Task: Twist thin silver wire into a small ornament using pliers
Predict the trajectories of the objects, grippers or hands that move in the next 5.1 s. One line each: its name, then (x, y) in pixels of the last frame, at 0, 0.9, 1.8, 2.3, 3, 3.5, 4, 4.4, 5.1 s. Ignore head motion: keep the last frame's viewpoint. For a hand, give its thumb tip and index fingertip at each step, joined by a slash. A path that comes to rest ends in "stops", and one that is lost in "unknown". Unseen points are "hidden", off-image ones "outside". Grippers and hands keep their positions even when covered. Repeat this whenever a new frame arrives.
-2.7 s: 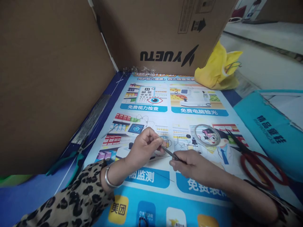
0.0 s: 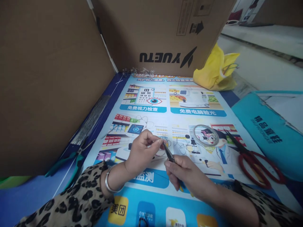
needle-nose pliers with yellow and black handles: (172, 161) (178, 166) (179, 149) (181, 148) (180, 146) (180, 147) (181, 147) (182, 150) (178, 156)
thin silver wire piece: (162, 141) (161, 153) (162, 143) stops
left hand: (162, 140)/(158, 142) (166, 145)/(159, 144) (164, 139)/(158, 141) (164, 140)/(162, 141) (164, 140)/(162, 141) (165, 141)/(163, 142) (165, 140)/(163, 144) (164, 143)/(163, 145) (159, 140)/(159, 143)
right hand: (165, 161)/(168, 174) (170, 167)/(183, 174) (184, 148)/(185, 150) (179, 149)/(183, 151) (185, 144)/(185, 147) (185, 145)/(185, 148) (180, 148)/(183, 149) (176, 150)/(182, 154) (172, 158)/(177, 168)

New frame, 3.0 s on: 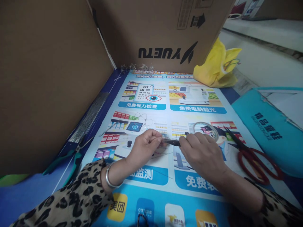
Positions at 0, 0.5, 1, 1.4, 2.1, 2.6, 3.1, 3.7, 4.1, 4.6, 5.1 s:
needle-nose pliers with yellow and black handles: (179, 144) (179, 145) (181, 145) (181, 147) (177, 153) (175, 157) (175, 156) (175, 158) (176, 160) (178, 165) (180, 169)
thin silver wire piece: (162, 139) (163, 140) (164, 139) (164, 140) (162, 139) (163, 141) (163, 141) (163, 142) (164, 142) (163, 148) (163, 156)
left hand: (163, 137)/(161, 138) (164, 138)/(162, 139) (164, 138)/(163, 142) (163, 140)/(162, 142) (158, 138)/(158, 140) (161, 144)/(163, 145) (161, 144)/(162, 147) (161, 144)/(163, 146) (162, 144)/(168, 142) (163, 147)/(164, 152) (164, 154)/(164, 159)
right hand: (185, 142)/(185, 144) (184, 143)/(184, 146) (180, 145)/(183, 146) (175, 148)/(181, 151) (171, 155)/(176, 165) (170, 158)/(171, 171) (169, 158)/(170, 170) (168, 160)/(172, 172) (168, 164)/(171, 172) (169, 172)/(172, 178) (174, 175)/(184, 183)

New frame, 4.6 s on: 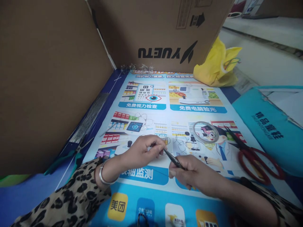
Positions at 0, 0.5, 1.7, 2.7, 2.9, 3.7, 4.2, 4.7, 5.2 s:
needle-nose pliers with yellow and black handles: (178, 165) (180, 169) (180, 160) (182, 169) (180, 170) (179, 154) (178, 156) (180, 160) (182, 152)
thin silver wire piece: (163, 148) (163, 156) (165, 145) (164, 156) (164, 156) (163, 151) (163, 156) (166, 160) (162, 146)
left hand: (163, 147)/(164, 152) (164, 154)/(164, 159) (165, 146)/(168, 146) (165, 152)/(166, 158) (165, 152)/(165, 159) (163, 147)/(160, 155) (164, 152)/(160, 160) (167, 156)/(162, 163) (160, 140)/(159, 150)
right hand: (170, 172)/(172, 178) (174, 175)/(185, 183) (172, 163)/(180, 174) (174, 174)/(188, 180) (174, 176)/(187, 182) (184, 151)/(184, 152) (182, 153)/(183, 157) (183, 155)/(186, 162) (183, 152)/(183, 151)

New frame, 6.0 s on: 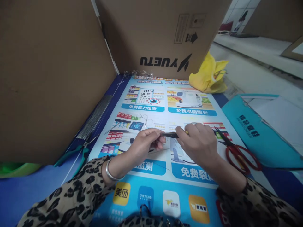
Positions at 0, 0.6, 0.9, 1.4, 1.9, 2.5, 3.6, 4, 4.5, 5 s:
needle-nose pliers with yellow and black handles: (177, 135) (178, 111) (178, 109) (176, 112) (175, 115) (177, 112) (173, 112) (173, 115) stops
thin silver wire piece: (162, 134) (162, 107) (163, 106) (162, 108) (164, 106) (165, 106) (163, 106) (164, 108) stops
left hand: (162, 131)/(165, 136) (162, 106)/(165, 110) (164, 104)/(166, 108) (163, 107)/(165, 111) (165, 105)/(165, 110) (165, 106)/(167, 109) (163, 106)/(166, 109) (164, 106)/(166, 108) (163, 107)/(165, 109) (161, 107)/(162, 109)
right hand: (180, 132)/(180, 130) (185, 109)/(183, 109) (184, 107)/(181, 106) (182, 110)/(182, 113) (170, 115)/(172, 118) (180, 111)/(181, 113) (176, 112)/(177, 114) (167, 116)/(167, 120) (170, 116)/(170, 120) (169, 116)/(172, 121)

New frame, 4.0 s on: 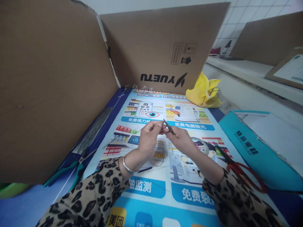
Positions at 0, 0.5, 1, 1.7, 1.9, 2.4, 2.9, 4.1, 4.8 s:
needle-nose pliers with yellow and black handles: (171, 131) (174, 130) (173, 132) (173, 141) (172, 140) (170, 144) (170, 144) (172, 146) (174, 141)
thin silver wire piece: (163, 124) (163, 126) (161, 126) (160, 126) (160, 126) (163, 127) (164, 128) (162, 134) (166, 129)
left hand: (162, 122)/(164, 124) (162, 124)/(164, 125) (160, 123)/(161, 124) (160, 122)/(161, 125) (161, 123)/(161, 123) (162, 125)/(162, 125) (163, 125)/(162, 127) (157, 131)/(162, 136) (164, 129)/(166, 132)
right hand: (165, 131)/(166, 135) (169, 131)/(169, 135) (168, 131)/(171, 136) (169, 141)/(174, 144) (166, 141)/(169, 150) (164, 145)/(165, 155) (163, 144)/(166, 154) (166, 150)/(170, 157) (168, 142)/(173, 148)

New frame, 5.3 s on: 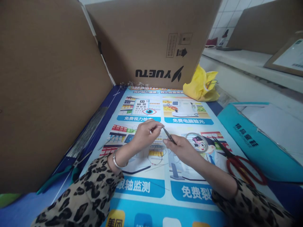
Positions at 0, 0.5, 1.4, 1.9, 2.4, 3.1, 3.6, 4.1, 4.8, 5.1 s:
needle-nose pliers with yellow and black handles: (171, 138) (171, 138) (171, 138) (171, 141) (172, 143) (175, 145) (171, 143) (183, 140) (179, 150) (173, 148)
thin silver wire piece: (162, 126) (163, 125) (163, 127) (160, 128) (159, 133) (161, 138) (161, 128) (166, 135) (167, 137) (165, 139)
left hand: (160, 127)/(164, 129) (161, 126)/(164, 129) (161, 128)/(164, 129) (158, 128)/(163, 130) (159, 130)/(160, 135) (157, 135)/(162, 140) (158, 122)/(161, 124) (165, 132)/(166, 134) (166, 134)/(164, 137) (167, 135)/(164, 139)
right hand: (164, 140)/(172, 147) (165, 139)/(171, 146) (165, 141)/(167, 145) (165, 148)/(159, 146) (169, 149)/(162, 149) (176, 154)/(170, 156) (167, 152)/(162, 153) (174, 143)/(174, 146) (172, 149)/(173, 148) (175, 150)/(176, 149)

